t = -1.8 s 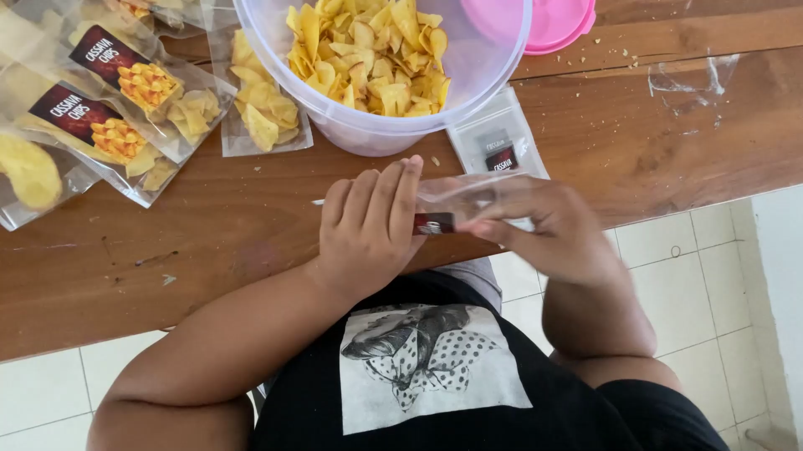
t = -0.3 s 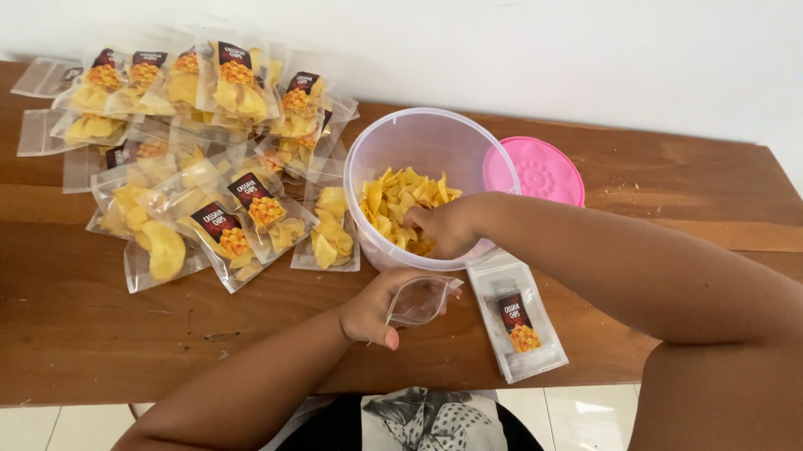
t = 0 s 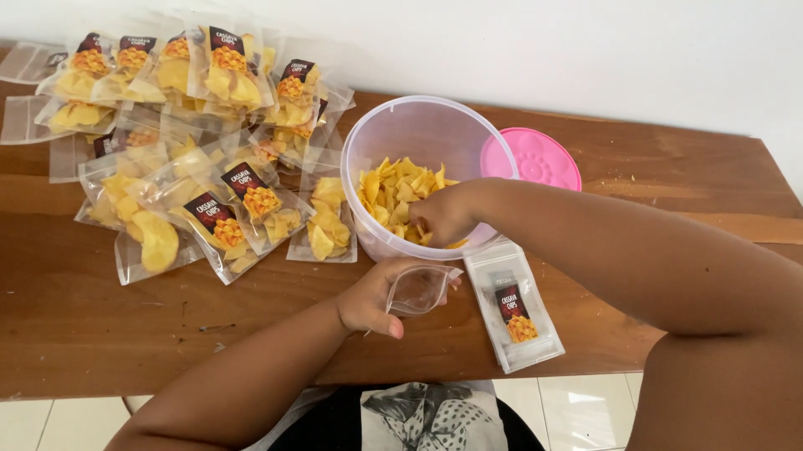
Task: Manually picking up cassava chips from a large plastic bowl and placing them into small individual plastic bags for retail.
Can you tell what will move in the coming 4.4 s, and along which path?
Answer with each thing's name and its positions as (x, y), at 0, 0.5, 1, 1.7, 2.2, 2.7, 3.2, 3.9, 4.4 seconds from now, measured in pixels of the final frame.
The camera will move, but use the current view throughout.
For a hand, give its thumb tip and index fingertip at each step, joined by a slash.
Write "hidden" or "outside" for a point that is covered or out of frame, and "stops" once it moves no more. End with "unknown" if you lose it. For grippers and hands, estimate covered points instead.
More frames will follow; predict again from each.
clear cassava chips pouch: (414, 293) (410, 300) (407, 298) (405, 328) (398, 335) (402, 328) (411, 307) (408, 297) (408, 294)
handful of yellow cassava chips: hidden hidden (428, 224) (459, 243) (429, 287) (425, 296) (409, 313) (415, 302) (416, 298)
left hand: (398, 339)/(454, 278) (392, 334)/(453, 292) (384, 312)/(456, 283) (385, 326)/(468, 298) (391, 318)/(471, 311) (400, 330)/(456, 304) (420, 338)/(452, 294) (411, 331)/(450, 288) (408, 330)/(448, 285)
right hand: (429, 257)/(412, 227) (435, 256)/(419, 250) (433, 234)/(417, 228) (480, 246)/(452, 228) (449, 298)/(448, 285) (431, 300)/(423, 310) (421, 212)/(412, 197) (421, 240)/(439, 197) (446, 261)/(434, 215)

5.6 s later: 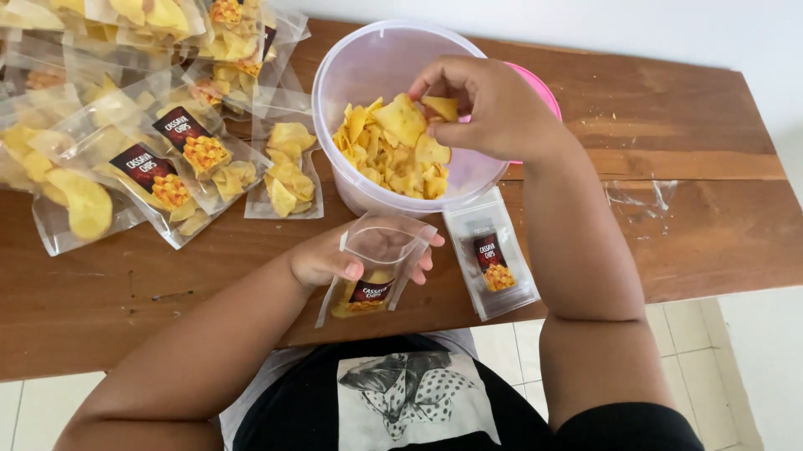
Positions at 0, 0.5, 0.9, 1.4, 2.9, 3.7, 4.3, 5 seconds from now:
clear cassava chips pouch: (376, 268) (370, 264) (373, 264) (359, 279) (368, 265) (362, 234) (359, 242) (360, 247)
handful of yellow cassava chips: (361, 294) (351, 294) (347, 294) (334, 301) hidden hidden hidden hidden
handful of yellow cassava chips: (417, 119) (427, 124) (438, 150) (388, 230) (384, 231) (359, 235) (353, 240) (355, 245)
handful of yellow cassava chips: hidden hidden hidden hidden hidden hidden (435, 184) (459, 176)
left hand: (357, 272)/(433, 241) (360, 259)/(424, 232) (378, 279)/(436, 240) (363, 292)/(425, 251) (372, 294)/(419, 245) (356, 268)/(413, 215) (357, 264)/(408, 216) (347, 263)/(420, 221)
right hand: (436, 129)/(414, 103) (442, 133)/(430, 105) (449, 163)/(438, 134) (393, 220)/(393, 205) (375, 234)/(353, 224) (431, 203)/(414, 199) (417, 192)/(404, 206) (472, 213)/(456, 198)

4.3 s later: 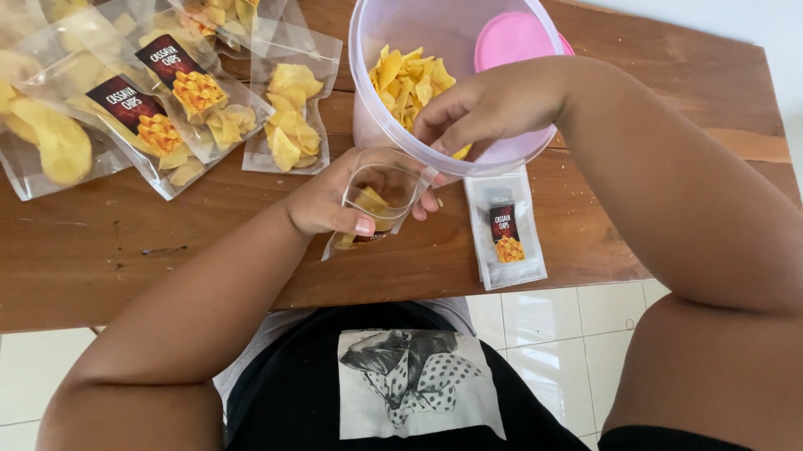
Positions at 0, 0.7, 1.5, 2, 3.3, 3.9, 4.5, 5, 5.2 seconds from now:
clear cassava chips pouch: (376, 205) (378, 210) (386, 207) (377, 215) (440, 289) (426, 315) (260, 103) (201, 46) (214, 86)
handful of yellow cassava chips: (457, 147) (485, 138) (476, 82) (391, 182) hidden hidden hidden hidden hidden
left hand: (375, 229)/(430, 179) (367, 228)/(442, 186) (391, 248)/(445, 193) (378, 247)/(430, 197) (449, 257)/(444, 249) (448, 262)/(434, 258) (223, 175)/(167, 128) (248, 171)/(223, 117) (240, 178)/(233, 140)
right hand: (437, 154)/(420, 169) (496, 181)/(478, 164) (487, 104)/(466, 87) (406, 209)/(377, 185) (459, 262)/(475, 220) (445, 259)/(485, 270) (285, 158)/(301, 136) (257, 126)/(249, 85) (312, 215)/(306, 167)

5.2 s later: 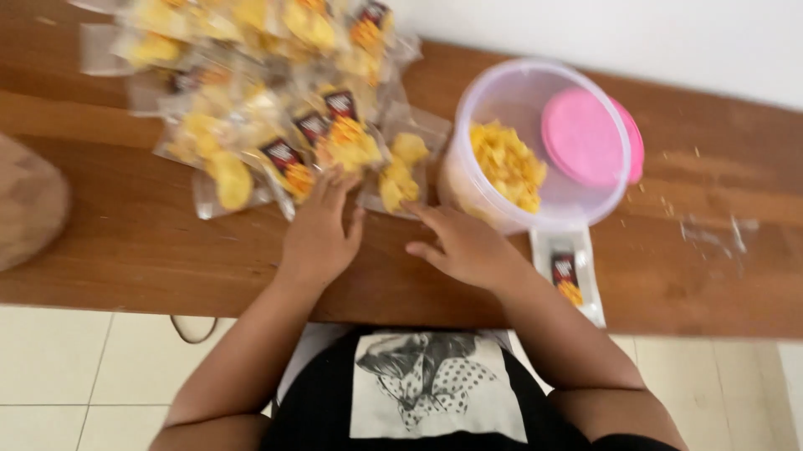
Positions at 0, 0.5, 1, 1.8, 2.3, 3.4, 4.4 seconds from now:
clear cassava chips pouch: (566, 272) (563, 262) (593, 263) (587, 262) (565, 305) (498, 271) (513, 245)
left hand: (357, 212)/(356, 183) (524, 329)/(530, 286) (536, 321)/(538, 282) (553, 313)/(531, 255) (573, 349)/(543, 249) (505, 308)/(514, 269) (534, 329)/(486, 283)
right hand: (410, 245)/(406, 206) (567, 273)/(588, 267) (594, 273)/(608, 271) (607, 265)/(608, 261) (545, 338)/(547, 336) (525, 297)/(506, 299) (515, 311)/(528, 313)

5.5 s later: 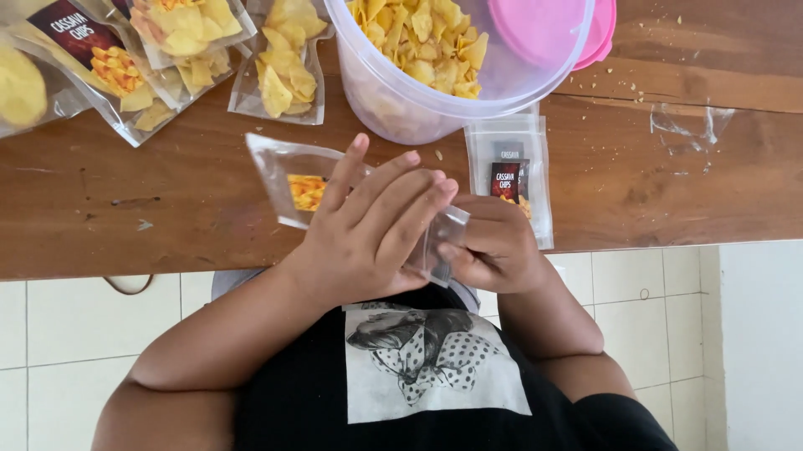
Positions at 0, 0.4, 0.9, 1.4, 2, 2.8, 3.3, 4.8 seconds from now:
clear cassava chips pouch: (358, 207) (333, 208) (407, 212) (465, 194) (434, 204) (406, 193) (398, 175) (383, 233)
handful of yellow cassava chips: hidden hidden hidden hidden hidden hidden (439, 57) (454, 115)
left hand: (437, 245)/(448, 185) (418, 203)/(422, 159) (363, 211)/(383, 161) (440, 274)/(389, 140) (382, 248)/(490, 169) (392, 222)/(469, 167) (383, 208)/(470, 157) (371, 247)/(469, 203)
right hand: (445, 245)/(454, 253) (407, 255)/(428, 205) (461, 241)/(454, 246) (504, 242)/(501, 238) (431, 75)/outside (432, 106)/(398, 95) (447, 98)/(412, 43) (439, 159)/(434, 97)

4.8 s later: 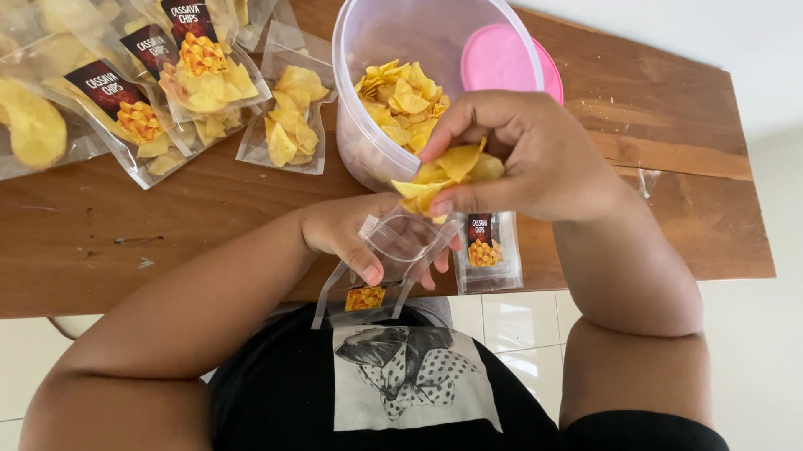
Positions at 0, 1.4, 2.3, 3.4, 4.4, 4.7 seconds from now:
clear cassava chips pouch: (383, 269) (373, 264) (410, 202) (397, 221) (396, 213) (396, 212)
handful of yellow cassava chips: (445, 178) (413, 223) (407, 206) (394, 224) stops
left hand: (375, 281)/(453, 245) (385, 266)/(442, 249) (344, 288)/(459, 217) (366, 262)/(436, 219) (364, 236)/(440, 194) (363, 233)/(441, 192)
right hand: (433, 210)/(430, 164) (429, 229)/(396, 216) (450, 188)/(461, 177) (412, 175)/(424, 121) (439, 101)/(434, 85) (434, 117)/(419, 72)

